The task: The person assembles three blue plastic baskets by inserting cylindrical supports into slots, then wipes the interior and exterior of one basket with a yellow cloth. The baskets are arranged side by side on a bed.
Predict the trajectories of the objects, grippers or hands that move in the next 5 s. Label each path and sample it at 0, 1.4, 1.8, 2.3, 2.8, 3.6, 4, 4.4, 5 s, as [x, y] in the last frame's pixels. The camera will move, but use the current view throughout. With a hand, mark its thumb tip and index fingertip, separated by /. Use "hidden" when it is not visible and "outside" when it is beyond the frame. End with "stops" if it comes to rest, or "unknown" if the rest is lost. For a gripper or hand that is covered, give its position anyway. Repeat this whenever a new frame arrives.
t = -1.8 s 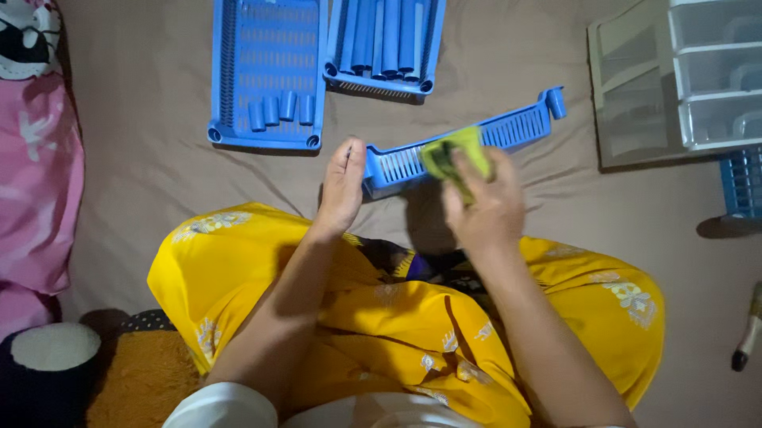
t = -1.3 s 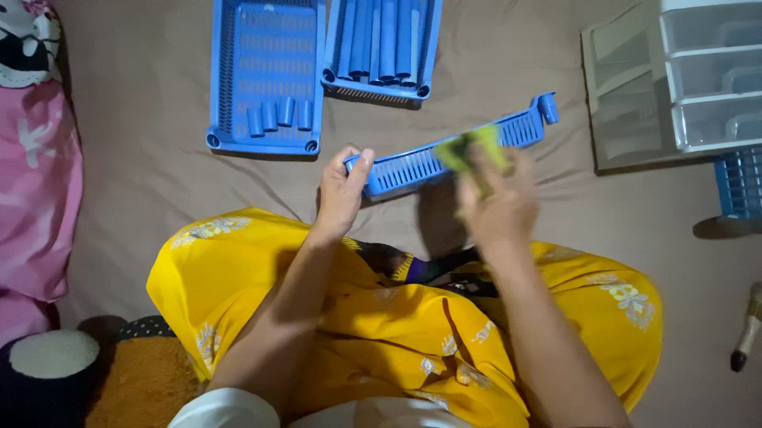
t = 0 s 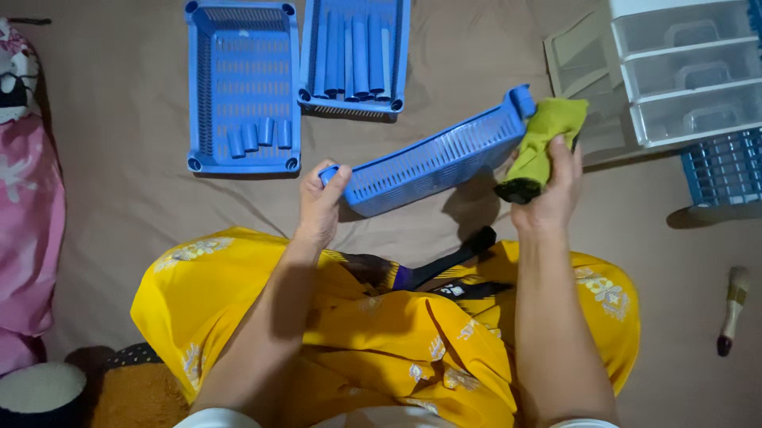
empty blue plastic basket: [429, 160] [429, 153] [394, 131] [390, 178] [394, 164] [398, 168] [391, 168] [421, 144] [419, 174]
yellow and black cloth: [543, 145] [443, 156] [507, 142] [459, 159] [427, 168] [394, 163] [469, 134] [524, 134] [515, 156]
left hand: [346, 172]/[342, 183] [358, 174]/[376, 166] [307, 158]/[337, 136] [313, 181]/[338, 185] [320, 179]/[342, 182] [329, 179]/[336, 178] [334, 181]/[329, 181] [373, 202]/[341, 172] [346, 208]/[360, 195]
right hand: [554, 140]/[553, 122] [436, 185]/[449, 149] [494, 157]/[522, 133] [456, 168]/[470, 143] [424, 189]/[431, 164] [393, 188]/[399, 157] [462, 152]/[478, 131] [527, 131]/[531, 123] [516, 147]/[517, 142]

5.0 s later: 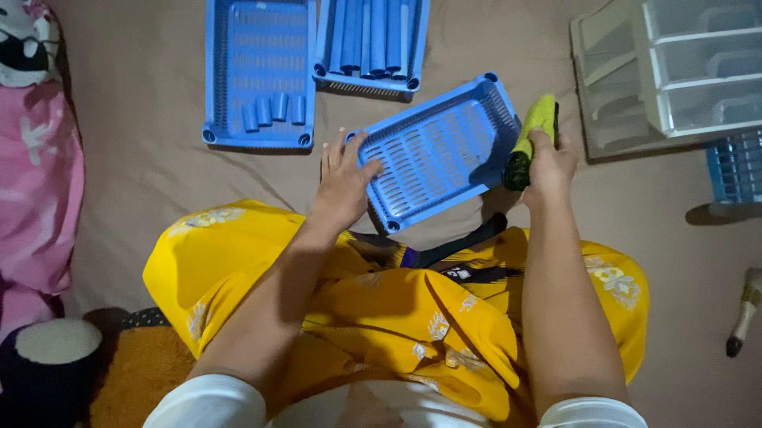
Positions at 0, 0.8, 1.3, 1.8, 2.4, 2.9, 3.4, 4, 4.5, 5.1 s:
empty blue plastic basket: [435, 155] [429, 142] [419, 142] [434, 123] [358, 92] [356, 97] [355, 97] [394, 114] [421, 100] [409, 103]
yellow and black cloth: [533, 140] [406, 189] [458, 171] [485, 175] [416, 191] [392, 191] [392, 189] [484, 151] [474, 161] [477, 144]
left hand: [360, 185]/[375, 173] [360, 168]/[351, 170] [349, 164]/[341, 164] [358, 145]/[345, 121] [369, 150]/[361, 131] [323, 136]/[333, 119] [319, 135]/[333, 121] [338, 137]/[361, 135] [319, 130]/[363, 122] [320, 138]/[357, 122]
right hand: [535, 131]/[536, 126] [414, 206]/[418, 186] [464, 184]/[471, 166] [486, 173]/[493, 162] [415, 185]/[414, 173] [401, 207]/[398, 174] [399, 210]/[396, 178] [478, 153]/[490, 138] [465, 155]/[479, 142] [471, 153]/[490, 132]

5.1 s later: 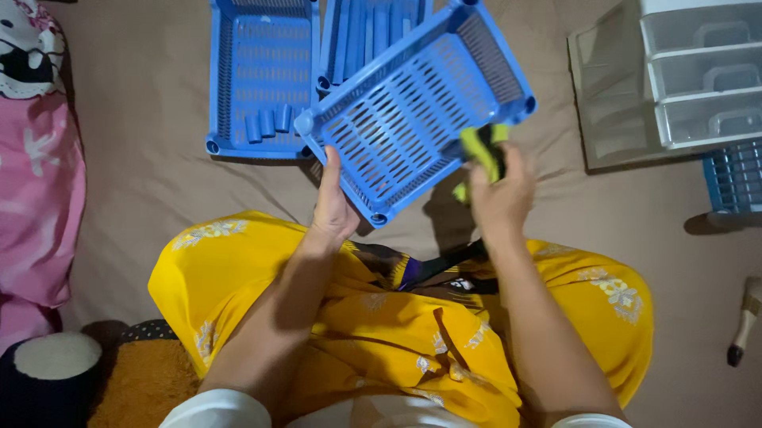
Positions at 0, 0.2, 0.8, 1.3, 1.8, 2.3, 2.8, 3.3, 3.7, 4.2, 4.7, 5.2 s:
empty blue plastic basket: [414, 114] [414, 114] [434, 141] [459, 161] [445, 156] [428, 143] [428, 168] [428, 162] [442, 169] [462, 70] [510, 74] [499, 89]
yellow and black cloth: [482, 155] [458, 157] [494, 128] [415, 141] [394, 194] [492, 136] [504, 120] [545, 125] [560, 124] stops
blue plastic basket with short tubes: [263, 74] [263, 74] [263, 74] [263, 74] [263, 74] [263, 74] [263, 74] [263, 74] [263, 74] [263, 74] [263, 74] [196, 45]
left hand: [327, 150]/[363, 133] [323, 151]/[360, 130] [350, 155]/[368, 141] [367, 163]/[391, 155] [361, 160]/[375, 146] [349, 153]/[369, 142] [362, 162]/[372, 151] [366, 172]/[361, 144] [357, 156]/[356, 135] [369, 160]/[359, 142] [347, 122]/[316, 103] [301, 139]/[288, 122]
right hand: [476, 163]/[495, 143] [452, 177]/[468, 147] [489, 149]/[513, 127] [420, 165]/[427, 141] [402, 213]/[389, 191] [494, 156]/[508, 137] [503, 134]/[518, 117] [549, 127]/[572, 115] [525, 140]/[522, 134] [516, 137]/[528, 119] [553, 133]/[566, 127] [536, 142]/[525, 137]

